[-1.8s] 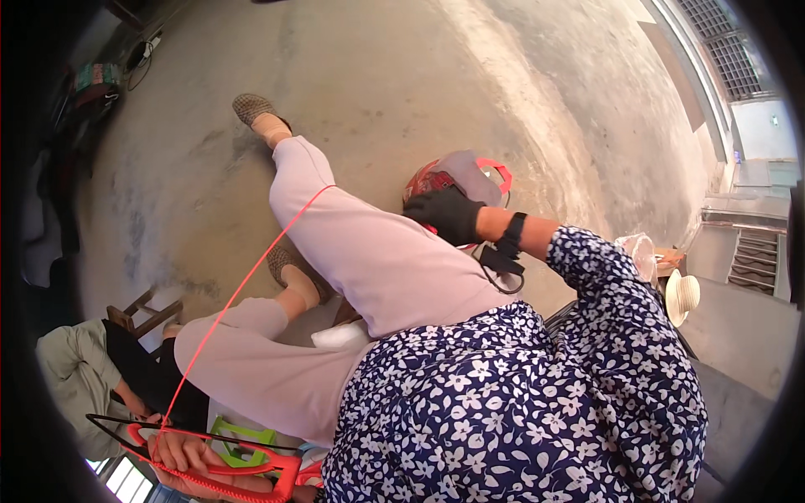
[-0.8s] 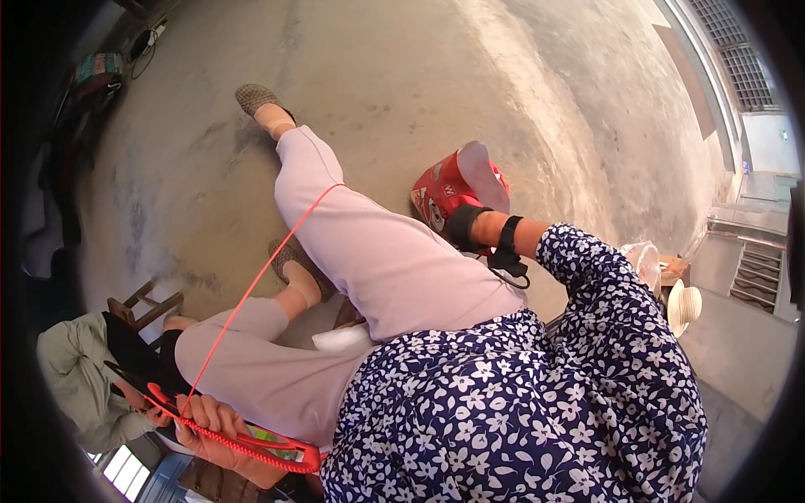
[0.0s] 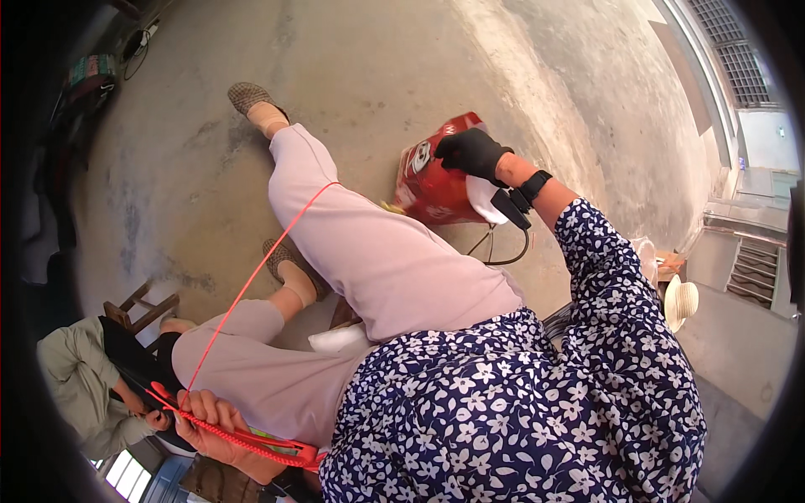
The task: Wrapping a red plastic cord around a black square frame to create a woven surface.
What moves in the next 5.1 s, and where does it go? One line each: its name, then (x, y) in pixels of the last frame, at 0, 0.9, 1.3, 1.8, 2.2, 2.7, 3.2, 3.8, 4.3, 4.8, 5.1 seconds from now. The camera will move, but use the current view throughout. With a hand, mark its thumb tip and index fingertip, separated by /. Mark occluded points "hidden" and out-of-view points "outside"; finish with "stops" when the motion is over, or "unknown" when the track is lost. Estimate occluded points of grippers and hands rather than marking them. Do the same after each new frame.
black square frame with red-wrapped ring: (214, 428) (266, 397) (274, 395) (288, 392) (290, 382) (294, 365) (293, 339) (316, 328) stops
red tote bag: (443, 174) (458, 162) (466, 164) (486, 162) (478, 142) stops
small yellow cutter knife: (394, 207) (394, 207) (394, 207) (394, 207) (436, 118) (456, 189) (426, 205) (422, 210) (416, 198) (418, 255) (421, 274)
left hand: (176, 412)/(184, 407) (261, 359)/(268, 351) (283, 360)/(290, 351) (294, 354)/(300, 343) (275, 355)/(278, 351) (334, 315)/(321, 315) (366, 281)/(345, 271) (408, 278)/(401, 277) (381, 278)/(383, 277) (379, 280)/(375, 285) (381, 278)/(377, 283)
right hand: (448, 162)/(440, 158) (461, 169)/(459, 168) (457, 180)/(453, 171) (481, 170)/(482, 166) (470, 131)/(456, 113) (425, 205)/(380, 185) (444, 215)/(394, 191) (406, 245)/(408, 237) (430, 230)/(438, 239) (440, 274)/(448, 272) (434, 283)/(431, 264)

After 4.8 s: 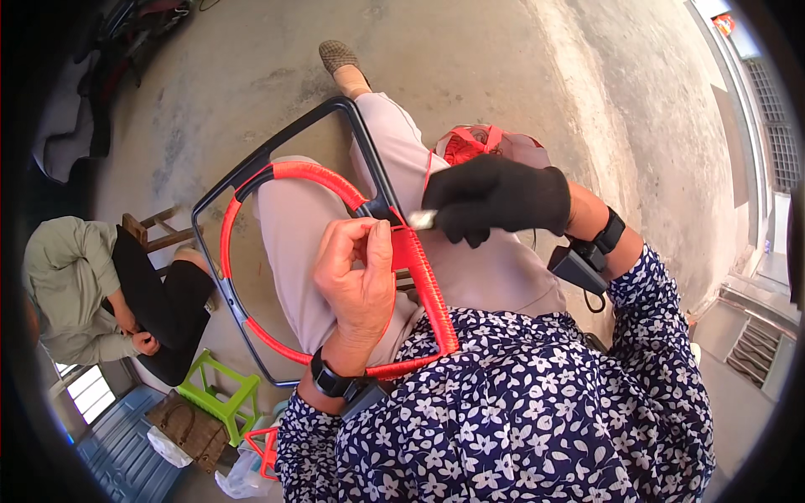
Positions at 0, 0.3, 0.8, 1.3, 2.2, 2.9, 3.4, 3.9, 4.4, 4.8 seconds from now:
black square frame with red-wrapped ring: (308, 254) (309, 253) (311, 255) (308, 257) (237, 379) (170, 469) (273, 322) (269, 319) (278, 319) (275, 314)
bundle of red plastic cord: (460, 151) (460, 151) (460, 151) (460, 151) (479, 145) (460, 150) (443, 241) (321, 322) (288, 375) (343, 334)
small yellow cutter knife: (421, 219) (421, 239) (493, 147) (539, 88) hidden hidden hidden hidden hidden hidden
left hand: (382, 224)/(376, 229) (384, 223)/(378, 227) (397, 231)/(389, 236) (398, 240)/(391, 256) (205, 382)/(215, 371) unknown
right hand: (442, 228)/(449, 231) (433, 237)/(434, 221) (410, 232)/(420, 219) (539, 97)/(537, 100) (473, 158)/(466, 133) (441, 156)/(440, 138) (488, 198)/(482, 173) (391, 229)/(386, 206) (378, 269)/(365, 251) (403, 209)/(392, 220)

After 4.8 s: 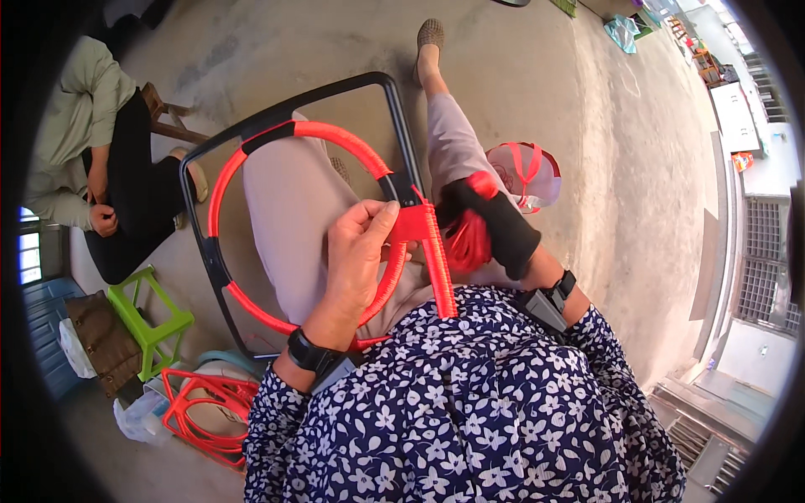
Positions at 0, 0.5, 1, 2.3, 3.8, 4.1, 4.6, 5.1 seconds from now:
bundle of red plastic cord: (473, 220) (533, 119) (345, 188) (612, 215) (444, 188) (434, 184) (418, 219) (510, 185)
left hand: (391, 206)/(400, 217) (349, 184)/(373, 166) (367, 204)/(378, 185) (376, 198)/(388, 185) (402, 204)/(403, 196) (405, 201)/(409, 196) (408, 194)/(409, 197) (400, 184)/(414, 191)
right hand: (470, 185)/(450, 193) (490, 135)/(495, 104) (412, 201)/(400, 174) (612, 193)/(604, 187) (418, 199)/(424, 186) (417, 204)/(417, 187) (439, 255)/(425, 232) (496, 157)/(485, 173)

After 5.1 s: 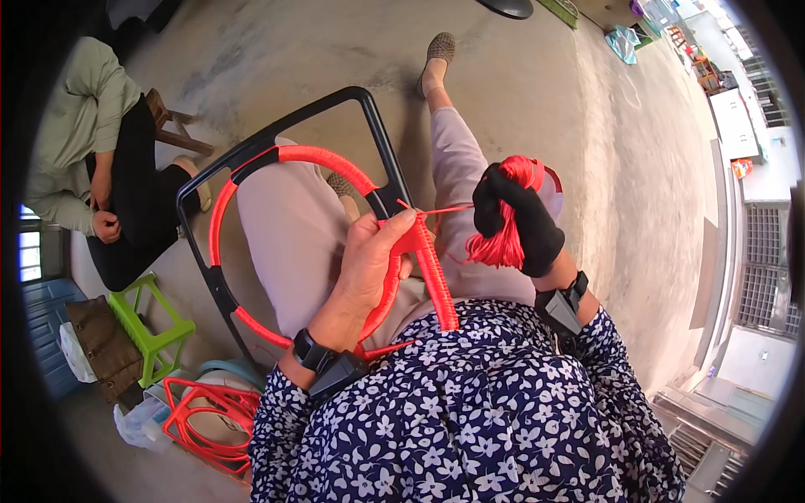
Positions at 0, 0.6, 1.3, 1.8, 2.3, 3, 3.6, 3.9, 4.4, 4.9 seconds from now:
bundle of red plastic cord: (506, 216) (631, 231) (344, 224) (493, 179) (476, 214) (449, 197) (504, 211) (492, 199) (504, 194) (368, 180)
left hand: (403, 206)/(417, 212) (376, 226)/(384, 235) (335, 228)/(321, 204) (361, 220)/(351, 202) (373, 217)/(378, 204) (374, 216)/(385, 205) (359, 210)/(380, 217) (371, 215)/(388, 230) (378, 225)/(385, 236) (338, 214)/(346, 193)
right hand: (497, 179)/(486, 195) (489, 122)/(485, 104) (416, 188)/(434, 136) (495, 191)/(494, 165) (456, 207)/(441, 187) (420, 203)/(409, 191) (483, 194)/(477, 200) (515, 136)/(510, 158) (490, 156)/(487, 166) (404, 209)/(386, 174)

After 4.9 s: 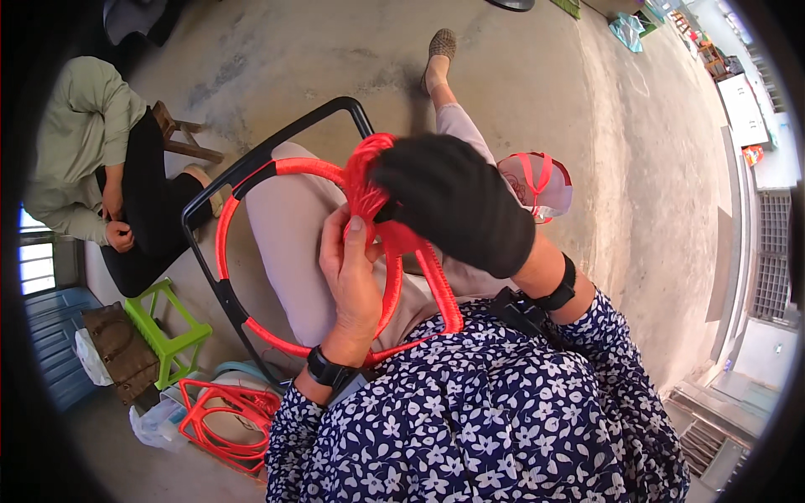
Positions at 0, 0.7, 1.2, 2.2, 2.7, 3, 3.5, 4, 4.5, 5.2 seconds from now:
black square frame with red-wrapped ring: (307, 254) (301, 258) (304, 255) (303, 254) (302, 253) (304, 250) (314, 237) (317, 237) (325, 237) (312, 243)
bundle of red plastic cord: (374, 186) (563, 181) (469, 209) (433, 236) (487, 201) (463, 240) (518, 232) (524, 225) (607, 223) (459, 274)
left hand: (347, 220)/(354, 198) (373, 224)/(378, 207) (383, 224)/(389, 211) (376, 216)/(385, 221) (388, 218)/(393, 223) (403, 220)/(402, 216) (415, 206)/(420, 212) (425, 212)/(424, 216) (439, 228)/(442, 232) (369, 210)/(380, 205)
right hand: (411, 213)/(390, 180) (593, 177)/(571, 159) (449, 207)/(440, 194) (435, 236)/(406, 220) (457, 200)/(446, 194) (439, 235)/(443, 239) (511, 196)/(501, 216) (529, 184)/(518, 198) (512, 106)/(490, 101) (447, 278)/(433, 245)

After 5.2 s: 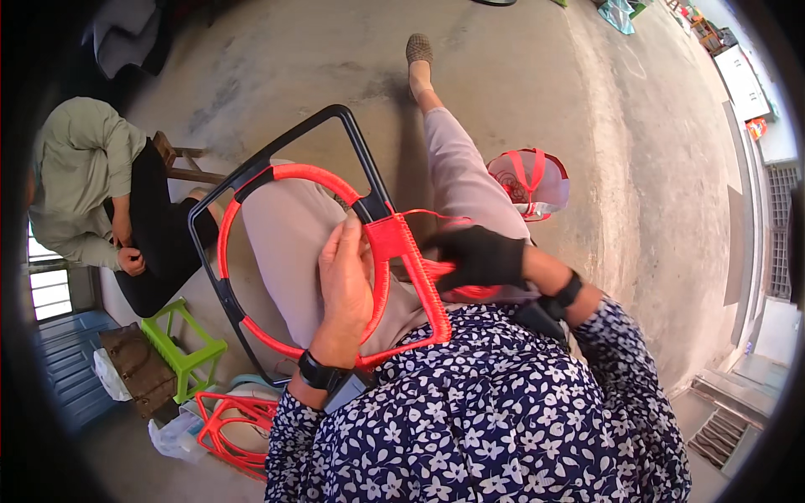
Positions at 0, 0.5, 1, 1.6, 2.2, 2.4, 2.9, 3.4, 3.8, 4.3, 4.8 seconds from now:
bundle of red plastic cord: (455, 279) (330, 239) (497, 170) (451, 229) (463, 211) (440, 217) (439, 227) (486, 187) (418, 236) (419, 241) (439, 206)
left hand: (357, 222)/(369, 217) (324, 241)/(310, 220) (354, 230)/(351, 216) (360, 227)/(370, 220) (356, 230)/(373, 236) (366, 232)/(378, 240) (371, 234)/(381, 240) (372, 217)/(386, 215) (380, 228)/(395, 220) (379, 228)/(394, 222) (386, 223)/(395, 222)
right hand: (443, 284)/(428, 252) (389, 209)/(393, 154) (499, 173)/(499, 150) (435, 208)/(424, 200) (461, 167)/(460, 180) (412, 212)/(419, 215) (411, 218)/(418, 227) (463, 188)/(459, 176) (416, 219)/(383, 210) (418, 218)/(407, 210) (418, 221)/(405, 200)

